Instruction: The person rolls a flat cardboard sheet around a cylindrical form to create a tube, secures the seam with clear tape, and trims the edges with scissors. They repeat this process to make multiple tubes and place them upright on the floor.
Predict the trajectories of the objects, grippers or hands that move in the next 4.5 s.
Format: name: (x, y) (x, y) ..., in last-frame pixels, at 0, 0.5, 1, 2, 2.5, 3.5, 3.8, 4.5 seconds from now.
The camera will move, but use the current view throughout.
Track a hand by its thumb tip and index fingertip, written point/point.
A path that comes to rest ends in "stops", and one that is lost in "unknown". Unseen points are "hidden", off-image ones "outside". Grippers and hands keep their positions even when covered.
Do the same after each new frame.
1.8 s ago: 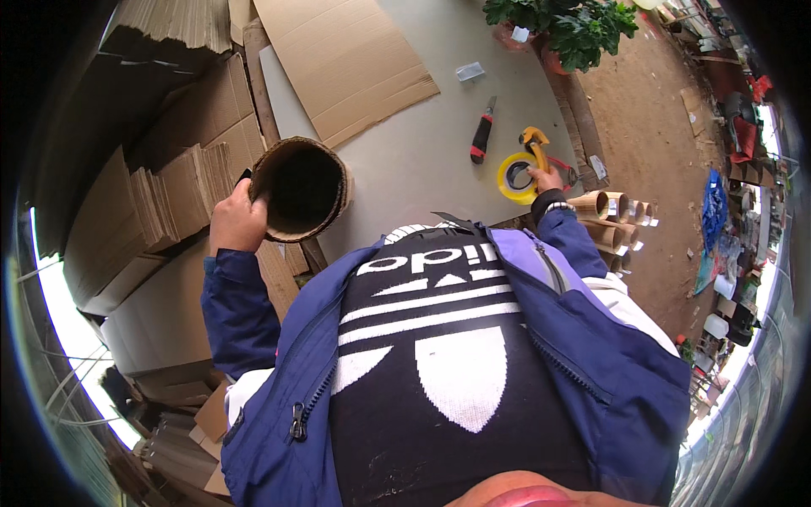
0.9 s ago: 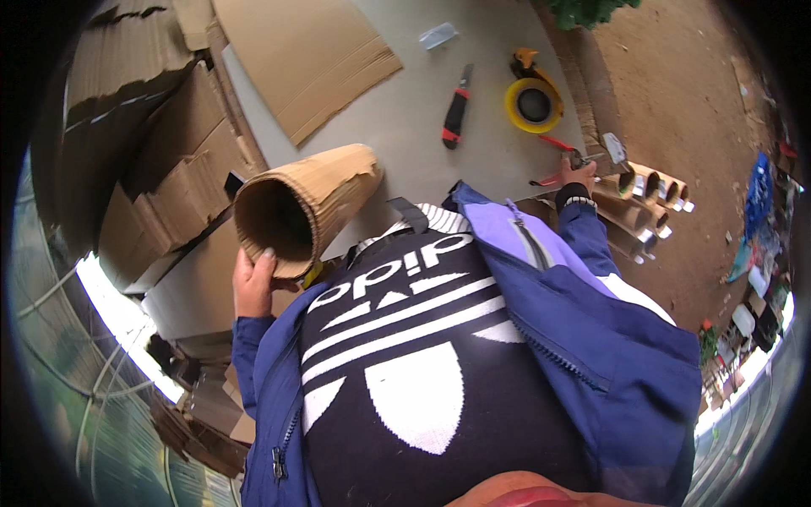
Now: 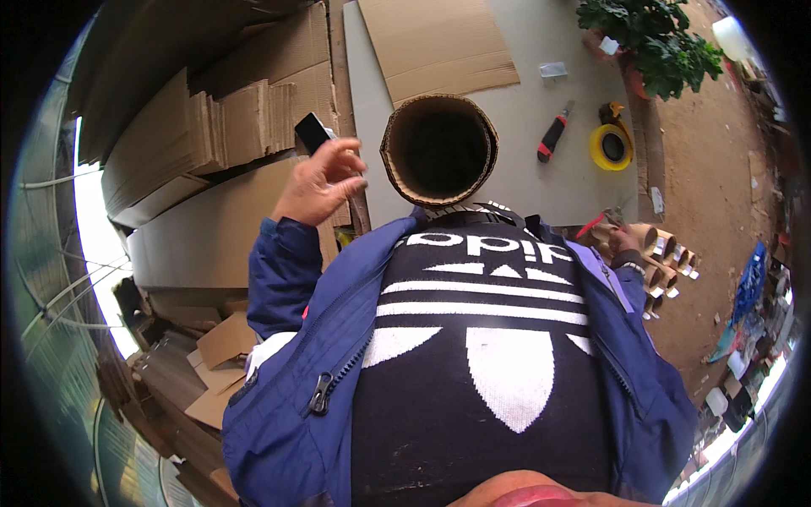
rolled cardboard tube: (438, 151) (456, 149) (453, 115) (528, 150) (535, 171) (527, 162) (529, 155) (512, 138)
red-handled scissors: (603, 222) (570, 241) (579, 229) (588, 216) (607, 239) (604, 216) (597, 200) (578, 166)
left hand: (365, 184)/(359, 150) (472, 98)/(489, 93) (410, 69)/(425, 55) (498, 125)/(527, 114) (545, 178)/(567, 164) (526, 165)/(553, 153) (516, 154)/(543, 145) (476, 120)/(509, 96)
right hand: (610, 229)/(609, 221) (558, 262)/(539, 245) (567, 265)/(560, 219) (562, 243)/(594, 200) (598, 259)/(614, 223) (594, 243)/(611, 201) (588, 220)/(605, 182) (581, 193)/(589, 152)

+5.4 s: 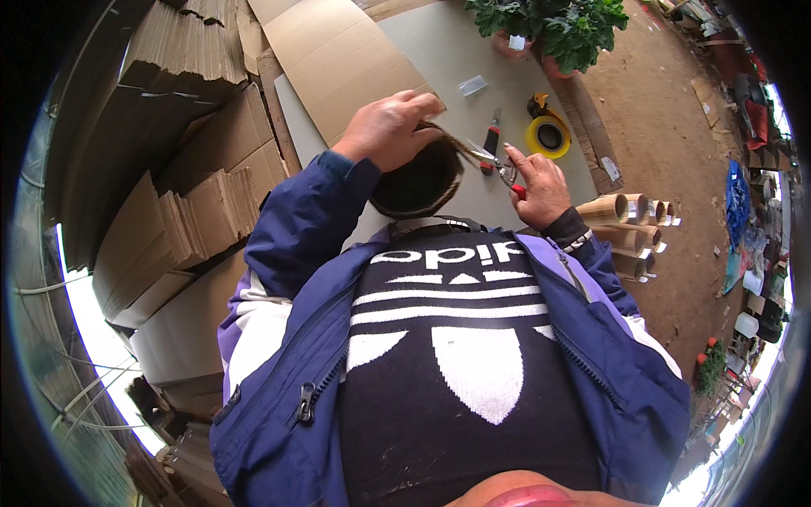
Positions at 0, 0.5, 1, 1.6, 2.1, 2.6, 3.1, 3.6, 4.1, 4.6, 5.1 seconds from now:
rolled cardboard tube: (416, 175) (388, 176) (371, 164) (401, 172) (405, 175) (409, 158) (415, 161) (423, 169) (426, 167) (435, 161) (434, 164)
red-handled scissors: (499, 166) (470, 157) (445, 140) (461, 144) (466, 142) (481, 133) (482, 134) (487, 138) (489, 139) (498, 131) (493, 132)
left hand: (435, 141)/(431, 120) (424, 117)/(418, 113) (339, 145)/(324, 120) (364, 153)/(368, 132) (374, 144)/(378, 117) (377, 133)/(383, 118) (387, 130)/(393, 118) (406, 128)/(411, 112) (408, 127)/(414, 117) (421, 120)/(425, 110) (419, 130)/(423, 116)
right hand: (516, 190)/(509, 148) (487, 176)/(477, 139) (472, 155)/(450, 121) (482, 151)/(458, 119) (486, 148)/(462, 117) (499, 153)/(483, 112) (502, 154)/(490, 118) (507, 152)/(494, 120) (510, 149)/(499, 118) (513, 146)/(502, 111) (515, 142)/(493, 109)

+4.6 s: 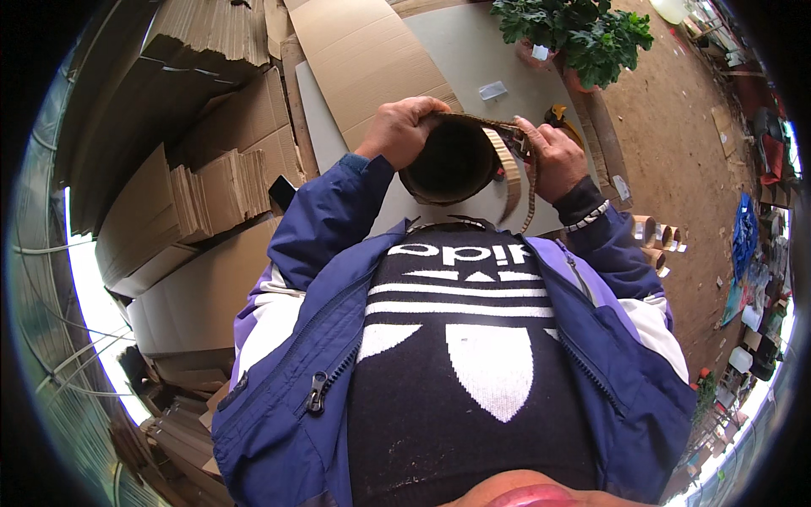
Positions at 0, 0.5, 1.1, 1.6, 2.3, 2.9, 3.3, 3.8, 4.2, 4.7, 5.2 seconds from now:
rolled cardboard tube: (447, 160) (447, 163) (438, 173) (450, 187) (440, 183) (441, 179) (434, 180) (445, 183) (451, 186) (451, 186) (461, 183)
red-handled scissors: (513, 137) (507, 137) (498, 139) (507, 160) (501, 146) (507, 149) (495, 147) (500, 149) (498, 142) (502, 141) (514, 141)
left hand: (437, 118)/(443, 108) (435, 128)/(440, 114) (403, 147)/(414, 135) (428, 155)/(431, 147) (413, 149)/(413, 133) (409, 151)/(411, 134) (406, 148)/(409, 132) (418, 151)/(421, 135) (427, 156)/(432, 137) (426, 157)/(433, 136) (430, 163)/(438, 138)
right hand: (526, 153)/(519, 117) (529, 149)/(510, 114) (526, 155)/(507, 118) (529, 168)/(512, 138) (523, 163)/(501, 131) (522, 164)/(503, 131) (529, 169)/(505, 130) (510, 166)/(501, 128) (517, 158)/(500, 125) (523, 155)/(505, 124) (536, 146)/(515, 121)

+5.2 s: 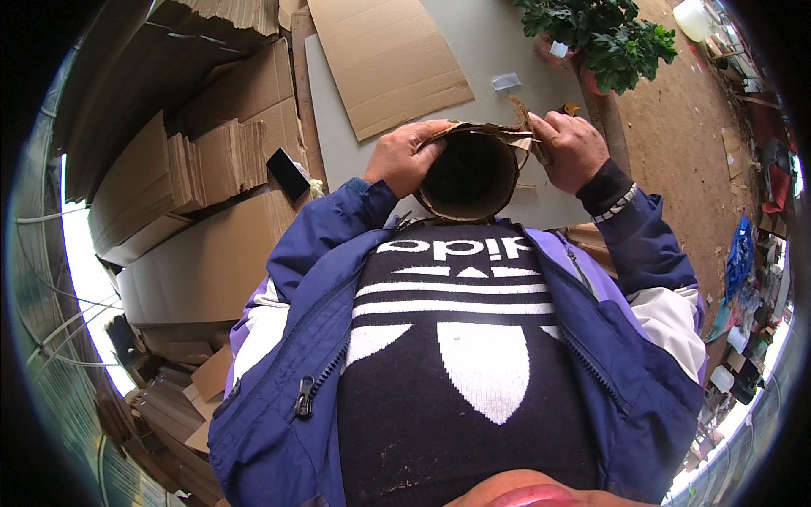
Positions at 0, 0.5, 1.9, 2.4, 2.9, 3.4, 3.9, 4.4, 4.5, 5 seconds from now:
rolled cardboard tube: (466, 174) (472, 176) (412, 125) (412, 137) (416, 145) (415, 144) (414, 138) (410, 135) (414, 132) (417, 130)
red-handled scissors: (527, 137) (531, 136) (582, 199) (584, 188) stops
thin cardboard strips: hidden hidden (459, 81) (459, 81) (459, 81) (415, 90) (437, 62) (549, 100) (580, 133) (615, 339)
left hand: (437, 150)/(447, 125) (439, 156)/(456, 130) (390, 66)/(389, 51) (356, 112)/(354, 104) (363, 125)/(359, 120) (364, 130)/(362, 121) (360, 116)/(365, 113) (365, 113)/(362, 94) (369, 103)/(357, 78) (410, 64)/(413, 42)
right hand: (547, 144)/(529, 116) (551, 144)/(533, 115) (584, 183)/(589, 196) (503, 197)/(509, 185) (502, 94)/(510, 97) (438, 123)/(433, 120) (453, 87)/(453, 87) (518, 149)/(516, 136) (545, 180)/(547, 170) (589, 331)/(590, 331)

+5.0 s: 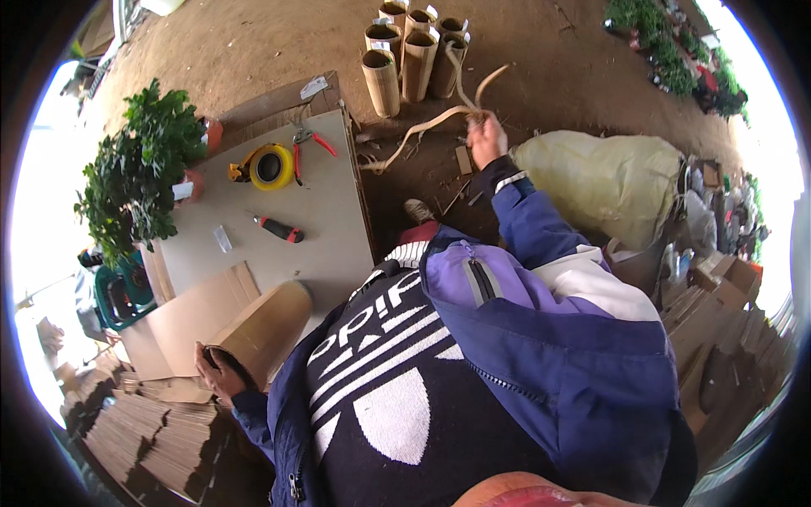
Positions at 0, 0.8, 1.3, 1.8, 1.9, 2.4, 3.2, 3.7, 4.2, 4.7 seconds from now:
rolled cardboard tube: (262, 333) (248, 332) (259, 335) (257, 342) (252, 346) (215, 353) (231, 360) (249, 353) (247, 351) (249, 346)
small white label: (223, 238) (223, 238) (223, 238) (223, 238) (223, 238) (224, 248) (229, 290) (197, 378) (208, 383) (205, 385)
thin cardboard strips: (444, 117) (616, 105) hidden hidden hidden hidden hidden hidden hidden hidden
left hand: (211, 349)/(196, 343) (207, 349)/(191, 344) (202, 346)/(185, 342) (224, 357)/(204, 360) (236, 357)/(214, 365) (240, 363)/(223, 372) (248, 366)/(226, 363) (240, 362)/(228, 352) (239, 359)/(226, 350) (238, 355)/(215, 355)
right hand: (467, 122)/(468, 118) (640, 164)/(631, 158) (655, 163)/(651, 161) (362, 195)/(352, 189) (320, 207)/(312, 201) (236, 242)/(237, 244) (238, 283)/(239, 278) (198, 345)/(190, 347) (201, 344)/(196, 345) (212, 341)/(205, 344)

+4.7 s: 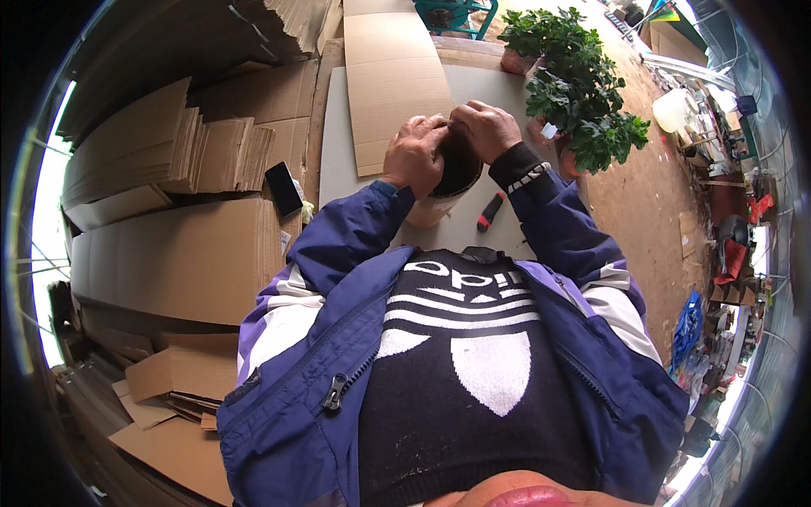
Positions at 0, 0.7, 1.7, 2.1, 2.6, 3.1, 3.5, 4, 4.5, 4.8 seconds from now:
rolled cardboard tube: (449, 175) (447, 171) (554, 364) (549, 367) (556, 357) (554, 352) (554, 352) hidden hidden hidden
red and black utility knife: (490, 210) (490, 210) (490, 210) (490, 210) (490, 210) (490, 210) (490, 210) (501, 204) (508, 220) (508, 220)
small white label: (468, 128) (486, 134) (576, 375) (558, 389) (564, 376) (562, 375) (562, 375) hidden hidden hidden
flat cardboard sheet: (395, 79) (395, 79) (395, 79) (395, 79) (395, 79) (395, 79) (395, 79) (395, 79) (408, 101) (400, 121)
left hand: (434, 151)/(444, 125) (368, 182)/(375, 175) (433, 280)/(432, 268) (467, 315)/(465, 305) (480, 323)/(474, 311) (480, 320)/(474, 309) (450, 298)/(446, 288) (414, 198)/(413, 187) (402, 200)/(391, 188) (380, 243)/(372, 231)
right hand: (458, 130)/(456, 118) (447, 218)/(456, 215) (529, 367)/(529, 375) (530, 366)/(528, 372) (529, 357)/(538, 357) (488, 355)/(488, 353) (515, 274)/(513, 270) (470, 237)/(477, 226) (522, 223)/(527, 212) (563, 193)/(572, 182)

